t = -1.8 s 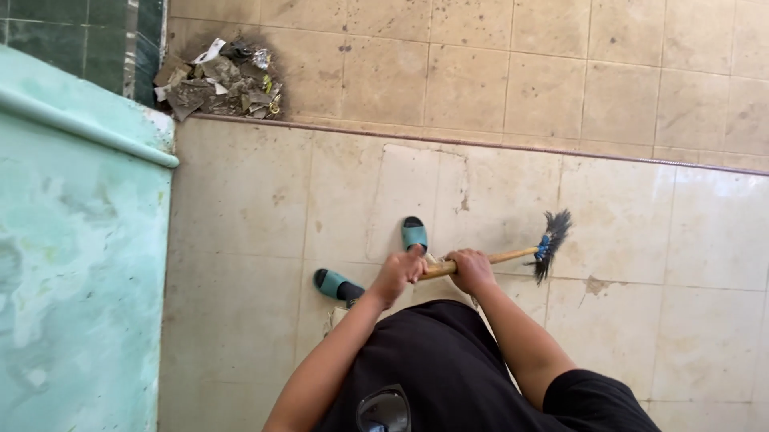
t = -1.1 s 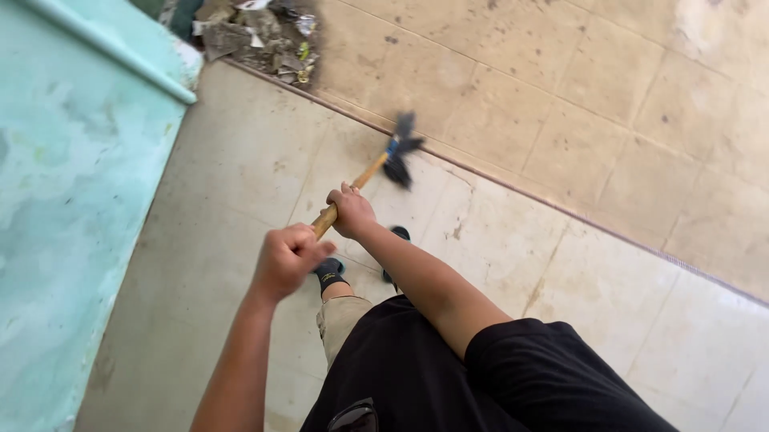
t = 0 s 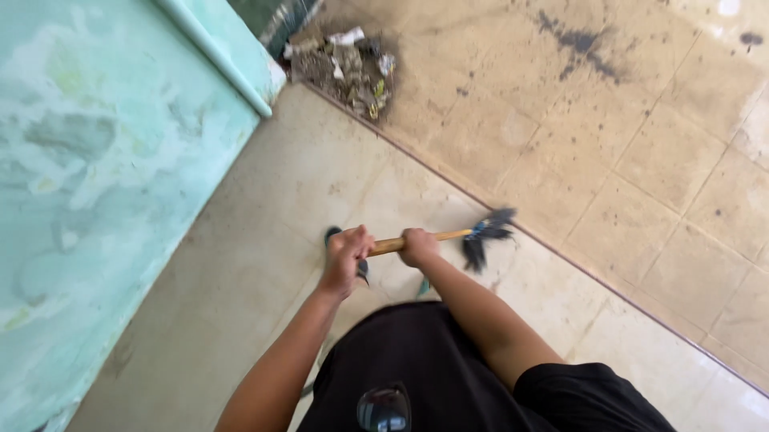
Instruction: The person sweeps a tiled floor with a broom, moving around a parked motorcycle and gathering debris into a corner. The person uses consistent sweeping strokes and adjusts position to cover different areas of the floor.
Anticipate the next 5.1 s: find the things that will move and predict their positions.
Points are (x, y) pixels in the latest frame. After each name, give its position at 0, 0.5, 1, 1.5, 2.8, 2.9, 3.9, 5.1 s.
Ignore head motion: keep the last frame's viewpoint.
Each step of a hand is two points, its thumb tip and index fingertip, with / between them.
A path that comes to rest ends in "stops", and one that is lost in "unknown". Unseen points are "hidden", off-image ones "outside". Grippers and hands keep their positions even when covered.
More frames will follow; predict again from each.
wooden-handled broom with black bristles: (435, 238) (284, 105) (279, 169) (238, 91) (220, 92) (217, 80) (610, 231) outside
left hand: (366, 220)/(361, 249) (257, 184)/(229, 207) (148, 118)/(147, 156) (196, 134)/(170, 157) (156, 167)/(167, 168) (141, 153)/(156, 153) (559, 241)/(561, 234) outside
right hand: (400, 244)/(404, 238) (269, 149)/(285, 147) (265, 185)/(269, 185) (239, 132)/(249, 131) (215, 144)/(232, 143) (214, 134)/(232, 134) (540, 228)/(546, 210) (732, 279)/(750, 274)

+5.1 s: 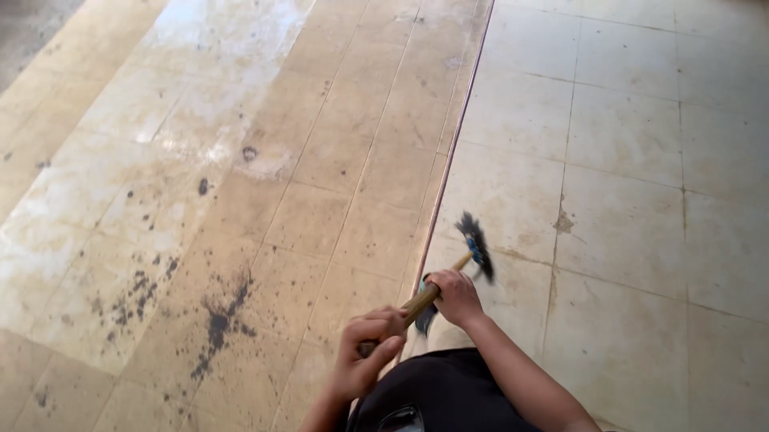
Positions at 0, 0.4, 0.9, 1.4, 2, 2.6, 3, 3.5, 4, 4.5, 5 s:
wooden-handled broom with black bristles: (442, 281) (454, 190) (430, 112) (432, 50) outside outside outside outside outside outside outside
left hand: (398, 333)/(388, 353) (350, 163)/(360, 186) (318, 65)/(323, 84) outside outside outside outside outside outside outside outside
right hand: (433, 294)/(425, 286) (439, 224)/(442, 220) (435, 150)/(436, 147) (434, 95)/(443, 99) (452, 29)/(454, 31) outside outside outside outside outside outside

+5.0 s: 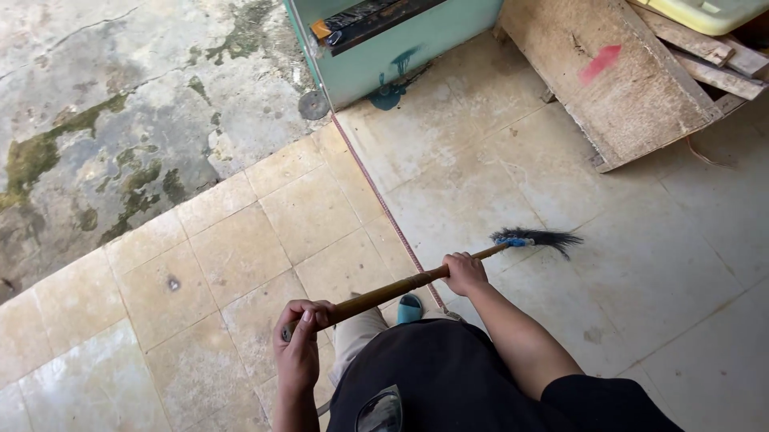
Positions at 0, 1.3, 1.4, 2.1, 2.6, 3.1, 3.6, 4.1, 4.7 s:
wooden-handled broom with black bristles: (433, 275) (485, 1) outside (459, 28) (447, 3) (449, 48) (433, 132) (458, 51) (433, 139)
left hand: (310, 312)/(318, 318) (448, 11)/(444, 12) (461, 7)/(456, 4) (418, 46)/(429, 38) (414, 14)/(413, 18) (424, 84)/(419, 93) (407, 141)/(408, 153) (343, 112)/(344, 124) (349, 152)/(349, 159)
right hand: (444, 277)/(447, 273) (466, 45)/(460, 51) (471, 42)/(467, 47) (434, 47)/(446, 58) (422, 29)/(437, 34) (423, 65)/(439, 68) (426, 160)/(437, 164) (439, 94)/(451, 95) (450, 190)/(450, 204)

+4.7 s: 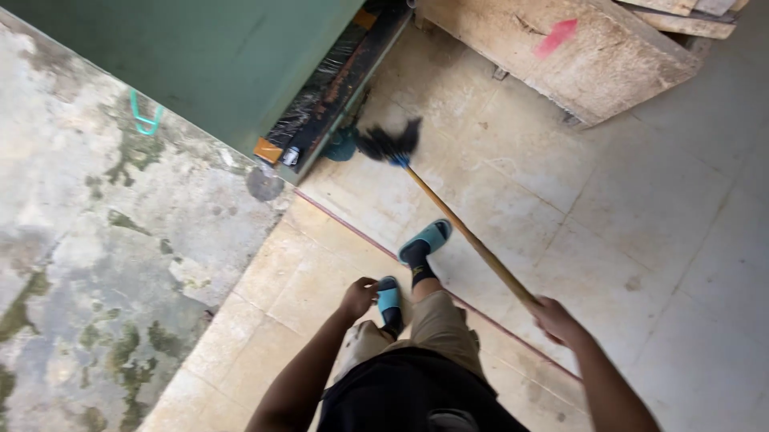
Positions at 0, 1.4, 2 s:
wooden-handled broom with black bristles: (464, 230) (559, 323) (433, 247)
left hand: (377, 278)/(376, 278) (419, 305)/(419, 304) (398, 348)/(402, 344)
right hand: (520, 293)/(520, 300) (634, 419)/outside (480, 288)/(488, 288)

